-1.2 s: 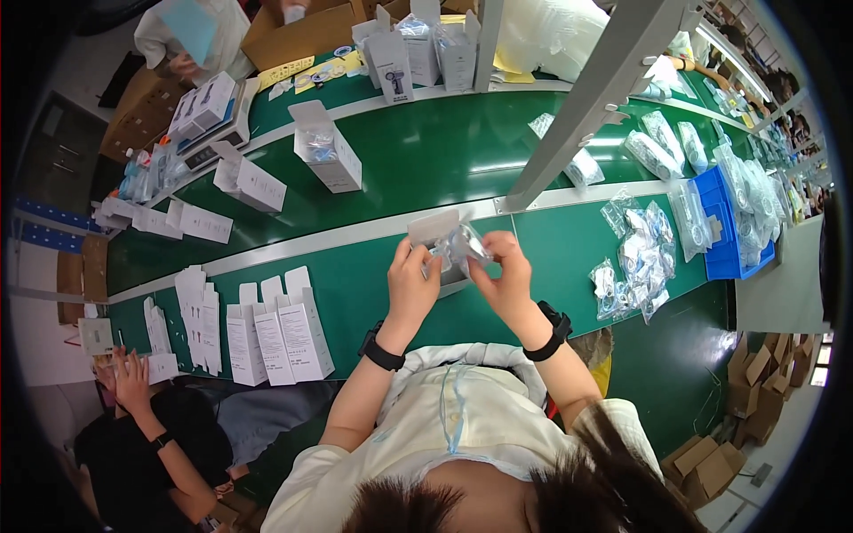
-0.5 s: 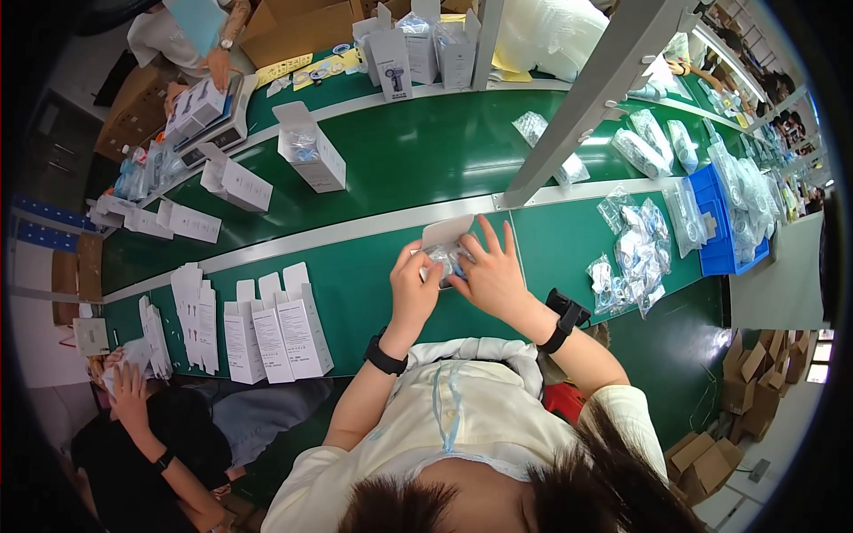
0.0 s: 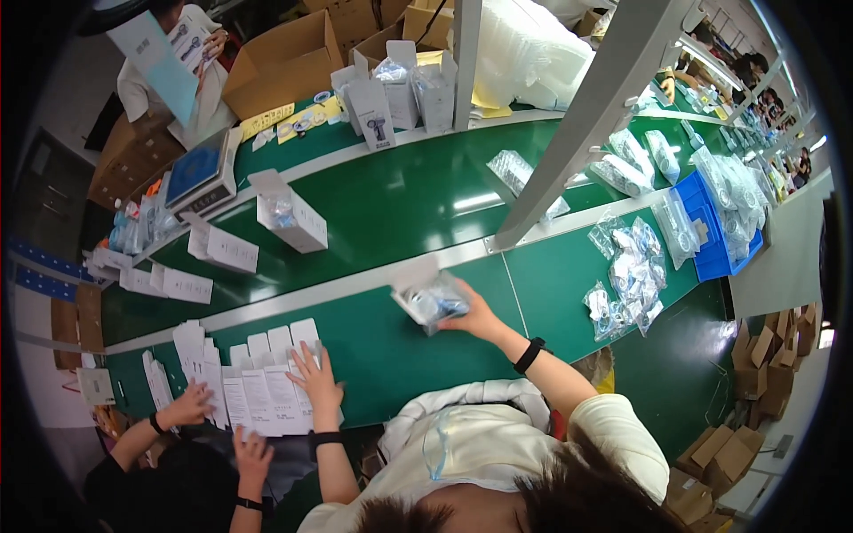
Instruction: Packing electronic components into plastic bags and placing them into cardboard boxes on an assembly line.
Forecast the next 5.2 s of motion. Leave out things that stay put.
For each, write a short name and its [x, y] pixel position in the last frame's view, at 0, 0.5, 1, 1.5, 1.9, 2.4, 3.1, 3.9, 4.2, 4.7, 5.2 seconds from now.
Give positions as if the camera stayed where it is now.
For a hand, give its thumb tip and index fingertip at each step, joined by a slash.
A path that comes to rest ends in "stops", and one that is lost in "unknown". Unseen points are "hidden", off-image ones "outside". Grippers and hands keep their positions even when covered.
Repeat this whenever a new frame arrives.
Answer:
white cardboard product box: [429, 297] [419, 195] [403, 188] [304, 233] stops
small plastic bag of accessories: [433, 301] [422, 194] [395, 199] [377, 203] [377, 203] hidden hidden hidden hidden hidden hidden
white cardboard product box: [315, 378] [401, 318] [408, 328] [406, 330] [467, 306] [493, 287] [485, 299] [410, 321] stops
bubble-wrapped device: [522, 181] [522, 181] [492, 192] [545, 244] [548, 257] [538, 250] [483, 304] [412, 317] [411, 319] [410, 324] hidden
small plastic bag of accessories: hidden hidden hidden hidden hidden hidden [596, 309] [499, 299] [486, 301] [478, 304] [415, 322]
left hand: [339, 379]/[319, 352] [417, 329]/[419, 296] [423, 233]/[416, 206] [403, 315]/[384, 291] [458, 322]/[441, 278] [486, 308]/[461, 288] [472, 318]/[445, 295] [400, 322]/[393, 319] [401, 319]/[394, 315] [409, 315]/[400, 312] [398, 312]/[391, 312]
right hand: [441, 328]/[441, 276] [441, 236]/[456, 196] [509, 186]/[515, 168] [551, 223]/[557, 213] [544, 251]/[564, 225] [541, 256]/[579, 237] [588, 307]/[600, 293] [510, 276]/[517, 274] [522, 276]/[536, 269] [490, 301]/[488, 279] [429, 349]/[418, 334]

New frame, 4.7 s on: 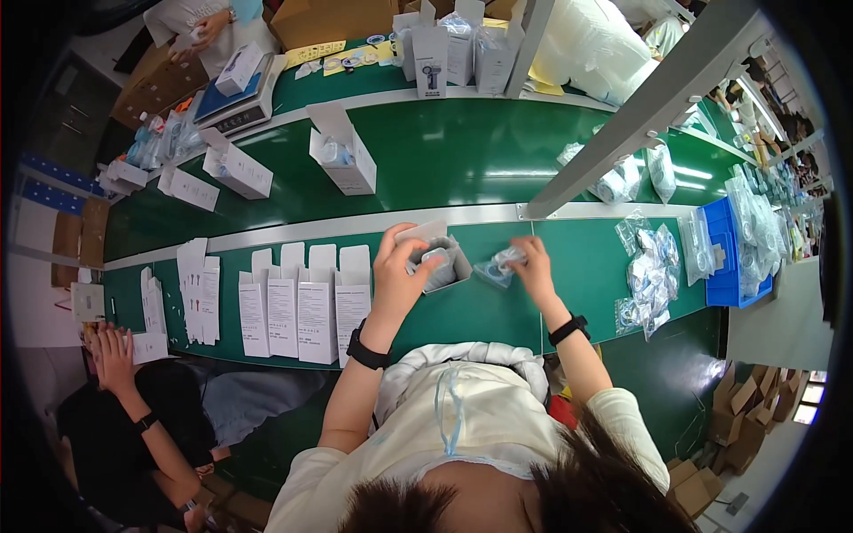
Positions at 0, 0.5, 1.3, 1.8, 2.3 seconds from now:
white cardboard product box: [437, 260] [434, 257] [439, 158] [439, 126] [439, 126]
small plastic bag of accessories: [498, 266] [440, 265] [448, 166] [447, 115] [447, 115]
white cardboard product box: [352, 304] [352, 304] [365, 316] [433, 268] [444, 278]
bubble-wrapped device: hidden hidden [565, 141] [565, 141] [549, 150]
left hand: [433, 259]/[425, 252] [421, 255]/[415, 253] [378, 306]/[361, 300] [428, 243]/[408, 222] [447, 265]/[438, 235]
right hand: [509, 267]/[512, 244] [445, 299]/[437, 281] [439, 203]/[452, 166] [535, 246]/[536, 250] [548, 176]/[546, 159]

